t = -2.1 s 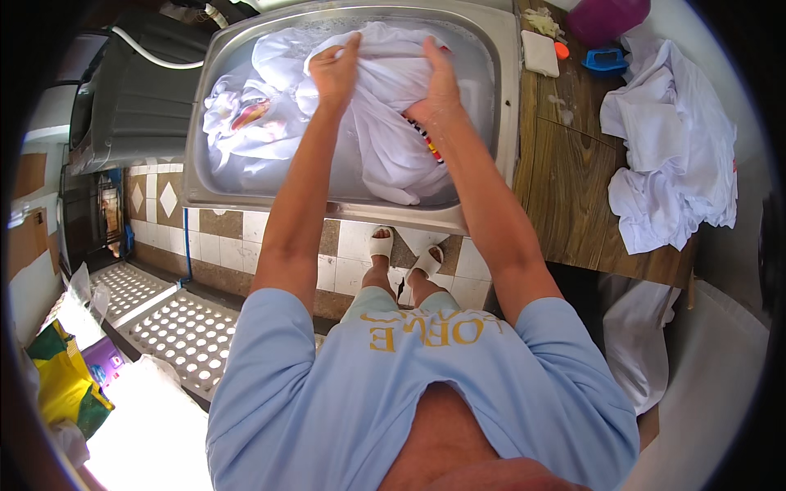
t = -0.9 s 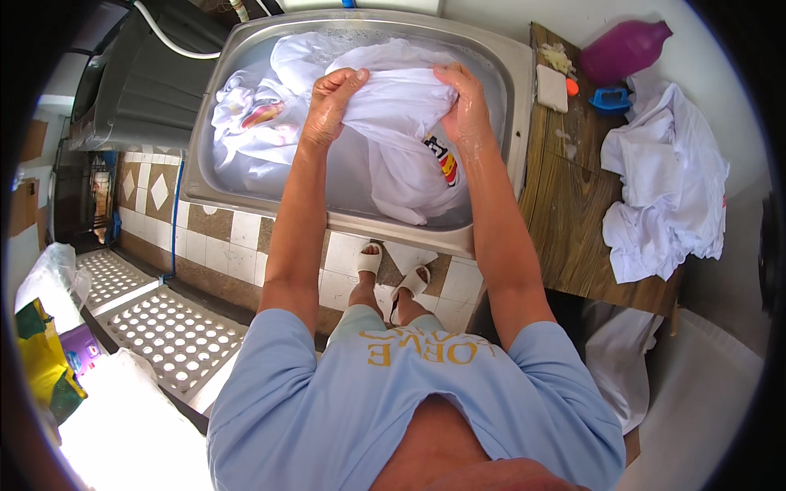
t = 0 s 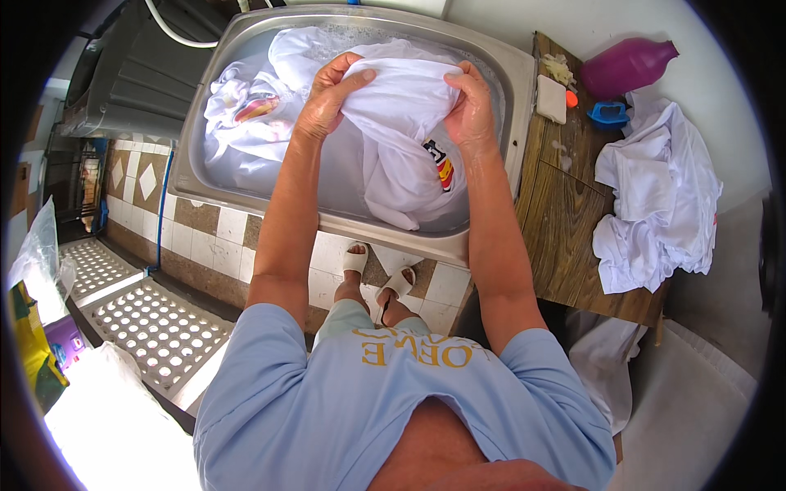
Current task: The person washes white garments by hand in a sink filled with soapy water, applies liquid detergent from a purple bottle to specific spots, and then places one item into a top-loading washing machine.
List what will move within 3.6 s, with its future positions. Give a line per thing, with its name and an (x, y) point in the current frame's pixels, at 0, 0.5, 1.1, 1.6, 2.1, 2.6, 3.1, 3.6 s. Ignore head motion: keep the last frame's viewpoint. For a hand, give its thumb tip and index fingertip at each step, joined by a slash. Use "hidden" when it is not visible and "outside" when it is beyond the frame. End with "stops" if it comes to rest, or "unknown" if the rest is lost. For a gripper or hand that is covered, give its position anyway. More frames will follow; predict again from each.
white sleeveless jersey with red and yellow logo: (403, 133) (404, 134) (406, 132) (409, 132) (410, 141) (413, 145) (405, 161) (406, 165)
left hand: (368, 69)/(370, 69) (367, 70)/(369, 61) (367, 66)/(372, 59) (371, 66)/(379, 61) (386, 77)/(388, 74) (397, 102)/(395, 98) (453, 88)/(441, 96) (458, 75)/(446, 92)
right hand: (450, 79)/(453, 75) (452, 79)/(456, 71) (468, 73)/(465, 65) (475, 72)/(470, 64) (447, 88)/(452, 78) (450, 89)/(440, 85) (433, 87)/(421, 84) (448, 85)/(442, 90)

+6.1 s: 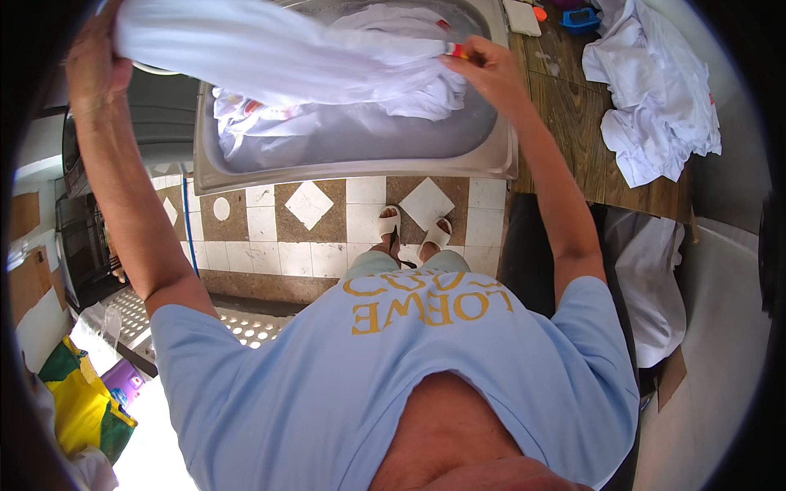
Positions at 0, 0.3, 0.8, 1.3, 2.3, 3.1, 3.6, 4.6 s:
white sleeveless jersey with red and yellow logo: (319, 61) (331, 83) (385, 72) (369, 74) (386, 91) (417, 109) (439, 82) hidden
right hand: (445, 63)/(458, 65) (433, 90)/(438, 71) (451, 40)/(456, 37) (442, 54)/(441, 42) (492, 70)/(487, 72) (574, 50)/(529, 37) (625, 78)/(613, 73) unknown

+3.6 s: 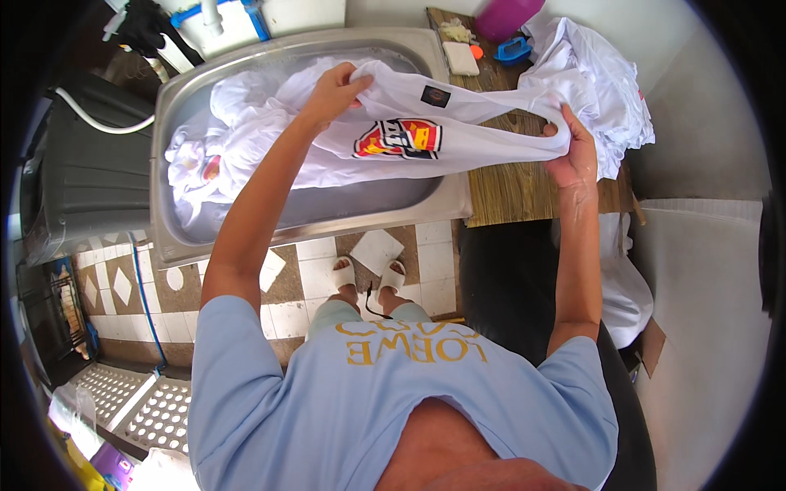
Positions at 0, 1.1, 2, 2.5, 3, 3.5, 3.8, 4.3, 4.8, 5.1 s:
white sleeveless jersey with red and yellow logo: (393, 133) hidden (357, 109) (367, 150) (364, 165) (361, 135) (366, 133) (366, 132) (361, 148) (367, 143)

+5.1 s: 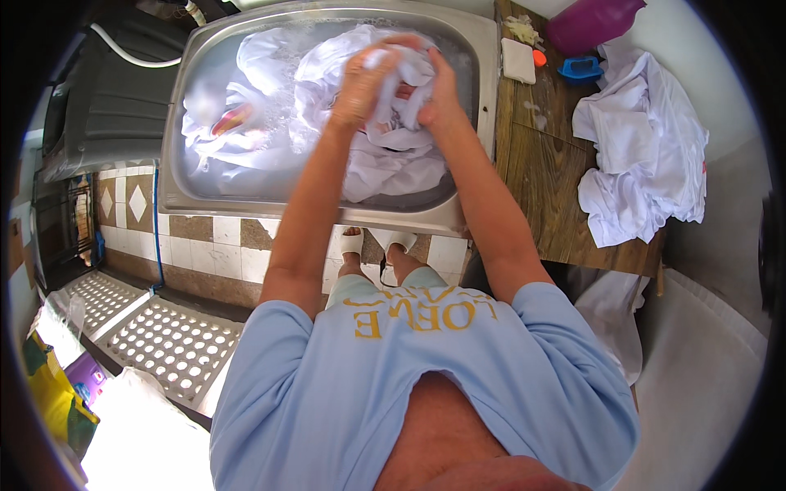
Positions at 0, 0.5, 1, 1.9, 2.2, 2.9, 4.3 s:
white sleeveless jersey with red and yellow logo: (393, 129) (381, 127) (384, 110) (383, 120) (387, 118) (394, 119) (391, 129)
left hand: (415, 63)/(417, 61) (440, 59)/(426, 64) (344, 27)/(325, 29) (446, 81)/(432, 78) (371, 39)/(366, 28) (283, 34)/(305, 26) (457, 74)/(439, 75)
right hand: (441, 57)/(411, 55) (416, 69)/(402, 63) (422, 75)/(418, 64) (413, 66)/(400, 62) (419, 48)/(418, 69) (586, 40)/(571, 24) (436, 69)/(413, 64)

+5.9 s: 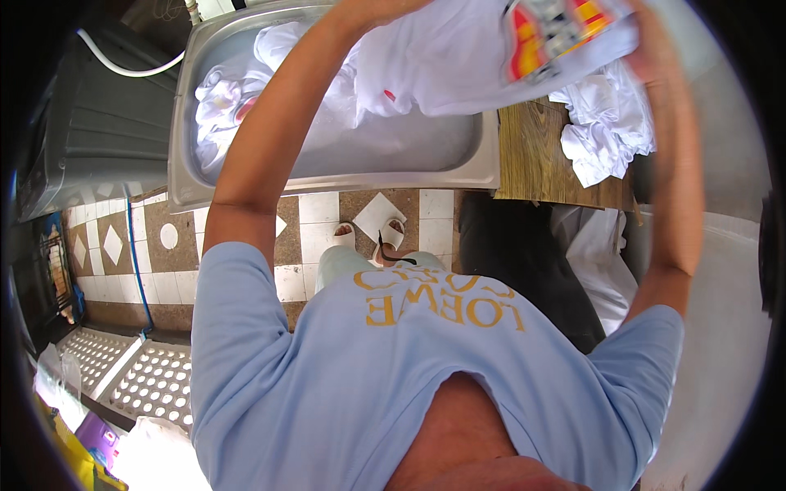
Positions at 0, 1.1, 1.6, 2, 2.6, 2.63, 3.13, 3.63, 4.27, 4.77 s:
white sleeveless jersey with red and yellow logo: (491, 55) (454, 73) (406, 112) (407, 96) (418, 92) (421, 93) (428, 95) (421, 94) (437, 94) (514, 62)
left hand: outside (381, 87)/(384, 73) (394, 108)/(379, 80) (386, 92)/(369, 71) (466, 90)/(465, 77) (468, 92)/(463, 80) (411, 71)/(405, 69) (430, 75)/(421, 71) (448, 53)/(450, 40) (399, 76)/(395, 71)

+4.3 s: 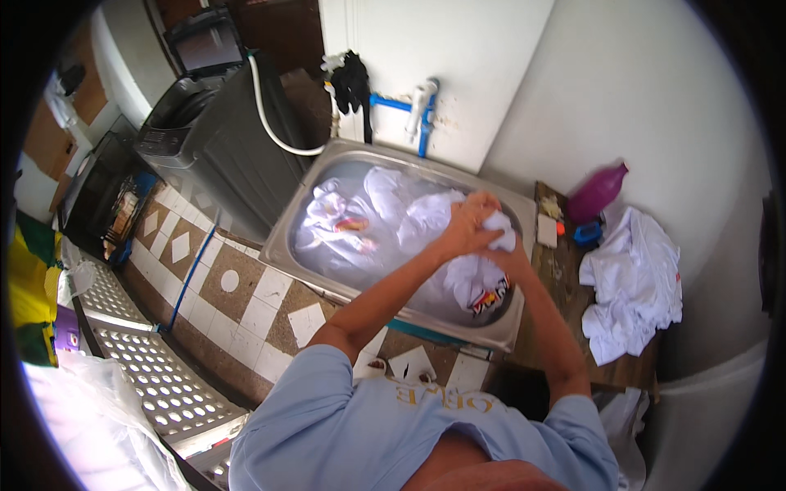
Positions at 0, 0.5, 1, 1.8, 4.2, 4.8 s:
white sleeveless jersey with red and yellow logo: (479, 264) (520, 241) (524, 240) (464, 244) (489, 240) (451, 273)
left hand: (495, 232)/(498, 221) (457, 244)/(459, 239) (470, 224)/(474, 223) (454, 205)/(486, 194) (557, 111)/(540, 114) (464, 246)/(457, 239)
right hand: (475, 247)/(480, 227) (606, 114)/(590, 104) (654, 144)/(640, 128) (488, 222)/(485, 212) (594, 142)/(600, 150) (472, 249)/(481, 249)

